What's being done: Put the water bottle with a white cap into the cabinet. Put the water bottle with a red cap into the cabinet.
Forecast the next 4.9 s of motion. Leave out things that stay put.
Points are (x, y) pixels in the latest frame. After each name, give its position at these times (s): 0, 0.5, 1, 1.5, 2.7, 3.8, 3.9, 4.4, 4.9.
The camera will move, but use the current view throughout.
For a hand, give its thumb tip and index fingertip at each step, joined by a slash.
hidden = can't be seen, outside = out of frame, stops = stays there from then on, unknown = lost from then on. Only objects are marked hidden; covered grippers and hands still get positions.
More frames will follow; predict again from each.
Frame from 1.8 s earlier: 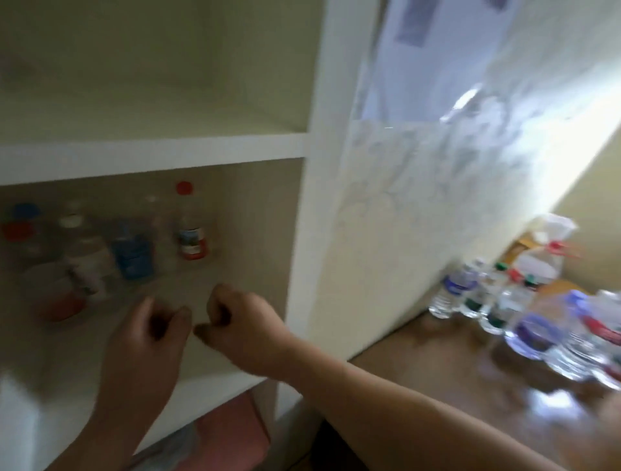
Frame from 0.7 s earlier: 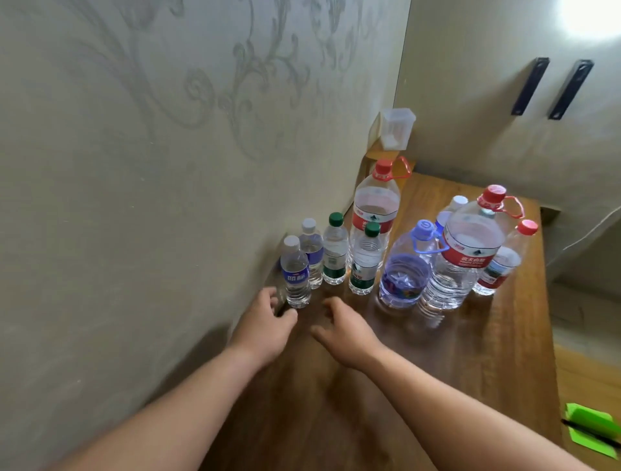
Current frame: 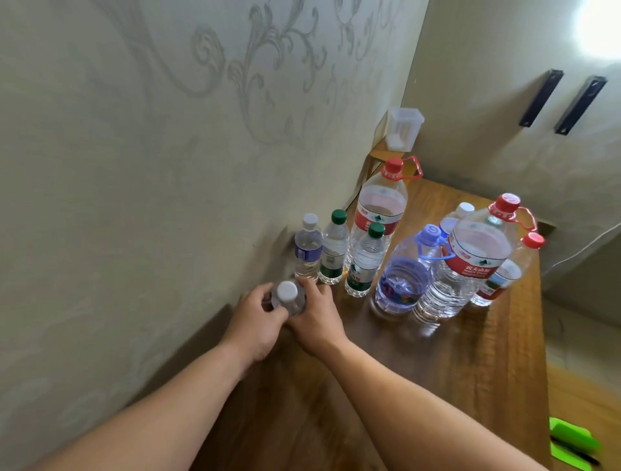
small white-capped water bottle with blue label: (287, 300) outside hidden hidden hidden hidden hidden hidden hidden
left hand: (289, 312)/(279, 288) outside/(116, 446) unknown
right hand: (277, 315)/(293, 281) outside unknown

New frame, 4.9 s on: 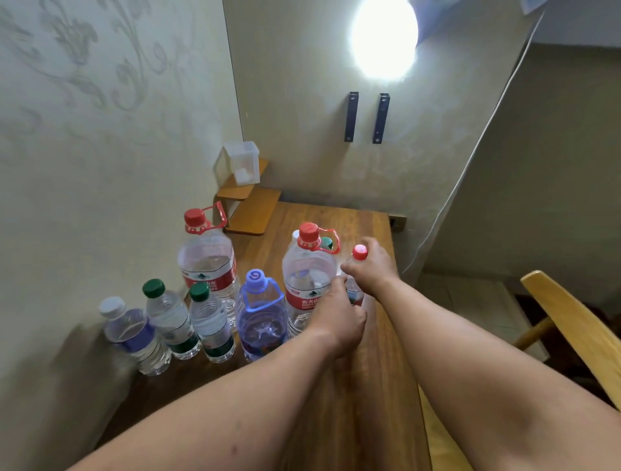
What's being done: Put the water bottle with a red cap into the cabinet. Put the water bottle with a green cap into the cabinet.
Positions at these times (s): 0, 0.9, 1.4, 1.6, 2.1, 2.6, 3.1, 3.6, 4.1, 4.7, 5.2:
small green-capped water bottle: (212, 323) (212, 323) (212, 323) (212, 323) (212, 323) (212, 323) (212, 323) (212, 323) (212, 323) (197, 345) outside

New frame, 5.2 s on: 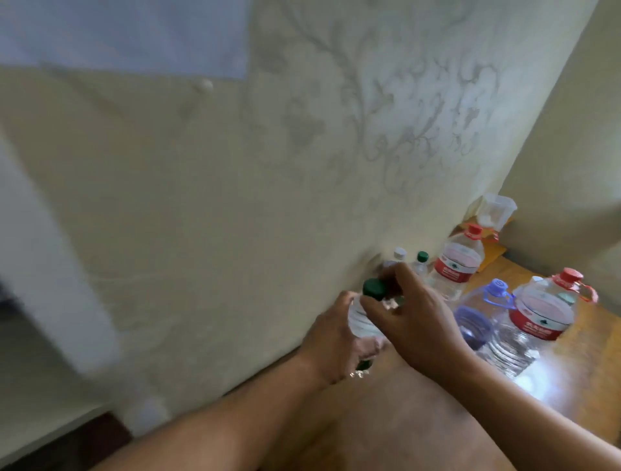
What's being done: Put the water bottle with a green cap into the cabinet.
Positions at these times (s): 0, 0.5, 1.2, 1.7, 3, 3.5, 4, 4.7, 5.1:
small green-capped water bottle: (366, 322) outside (29, 268) (45, 252) hidden hidden hidden (22, 251) (22, 251)
small green-capped water bottle: (419, 266) (419, 266) (419, 266) (419, 266) (419, 266) (413, 282) (415, 290) (89, 400) outside
left hand: (387, 343)/(371, 307) outside (15, 293)/outside (29, 311)/(33, 299) (370, 378)/(366, 385) (406, 291)/(397, 278) (401, 318)/(394, 304) (117, 437)/(101, 378) outside
right hand: (366, 299)/(379, 289) outside (24, 305)/(33, 305) (43, 314)/(60, 287) (409, 410)/(416, 408) (417, 296)/(427, 282) (408, 290)/(425, 278) (48, 453)/(86, 366) outside

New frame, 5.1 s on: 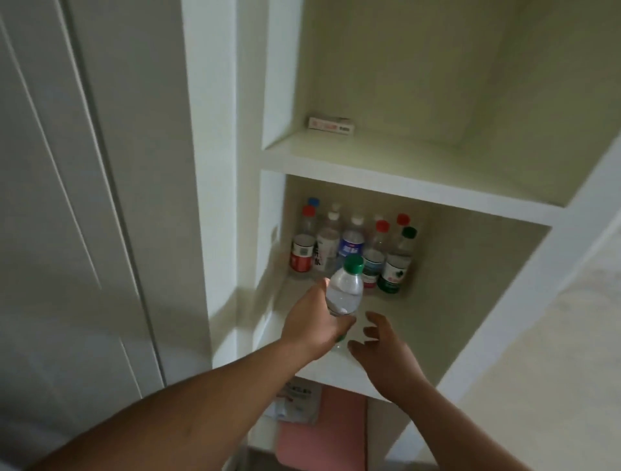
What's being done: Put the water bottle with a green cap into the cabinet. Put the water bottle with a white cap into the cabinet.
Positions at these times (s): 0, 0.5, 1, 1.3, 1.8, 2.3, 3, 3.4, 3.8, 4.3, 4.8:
small green-capped water bottle: (344, 294) (311, 265) (300, 251) stops
small white-capped water bottle with blue label: outside outside outside outside outside outside outside outside (578, 433) (351, 285) (327, 260)
left hand: (360, 319)/(342, 293) (321, 281)/(303, 271) (299, 277)/(290, 279) (309, 292)/(306, 290) (593, 424)/(580, 434) outside outside outside outside/(560, 414) (364, 313)/(350, 290) (332, 292)/(315, 273)
right hand: (347, 342)/(364, 312) (308, 300)/(316, 288) (308, 288)/(308, 283) (311, 293)/(316, 284) (563, 441)/(607, 462) outside outside outside (556, 450)/(577, 401) (343, 336)/(354, 317) (326, 287)/(328, 279)

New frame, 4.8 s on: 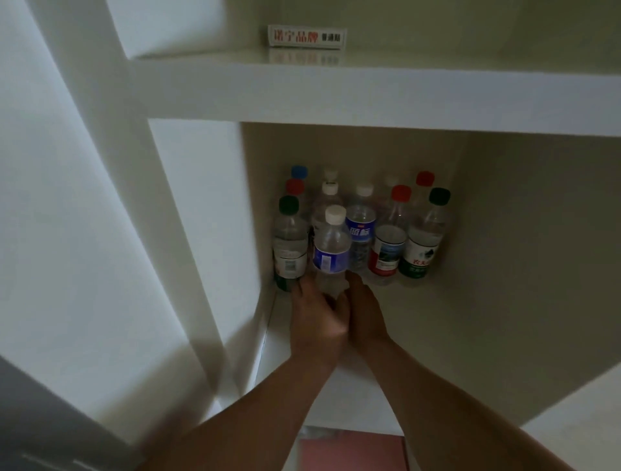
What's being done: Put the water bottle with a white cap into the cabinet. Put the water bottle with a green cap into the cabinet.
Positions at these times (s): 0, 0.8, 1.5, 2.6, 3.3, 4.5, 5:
left hand: (344, 297)/(316, 271) (479, 374)/(465, 375) outside unknown
right hand: (333, 287)/(334, 274) (482, 385)/(499, 392) outside unknown

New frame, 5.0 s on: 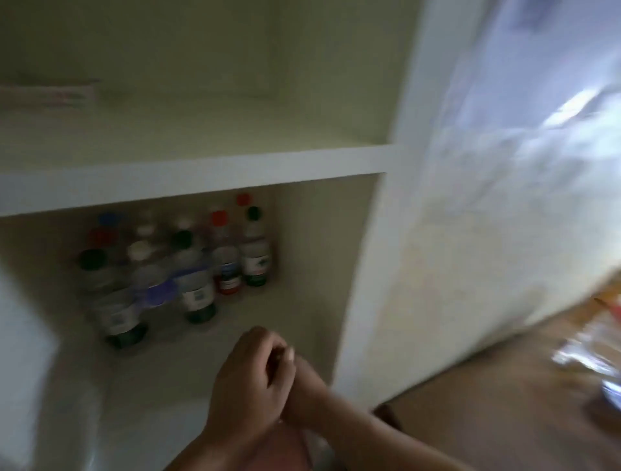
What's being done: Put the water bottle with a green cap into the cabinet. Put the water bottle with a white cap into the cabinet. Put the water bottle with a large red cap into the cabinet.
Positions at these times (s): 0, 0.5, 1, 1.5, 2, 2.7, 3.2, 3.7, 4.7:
small white-capped water bottle with blue label: hidden outside outside outside outside (473, 397) (244, 303) (230, 273) hidden
left hand: (289, 349)/(283, 358) outside outside outside outside (490, 427)/(455, 361) (273, 321)/(243, 292) (237, 319)/(236, 312) (442, 429)/(422, 439)
right hand: (276, 366)/(270, 346) outside outside outside outside (494, 397)/(495, 313) (245, 364)/(267, 326) (236, 310)/(243, 297) outside

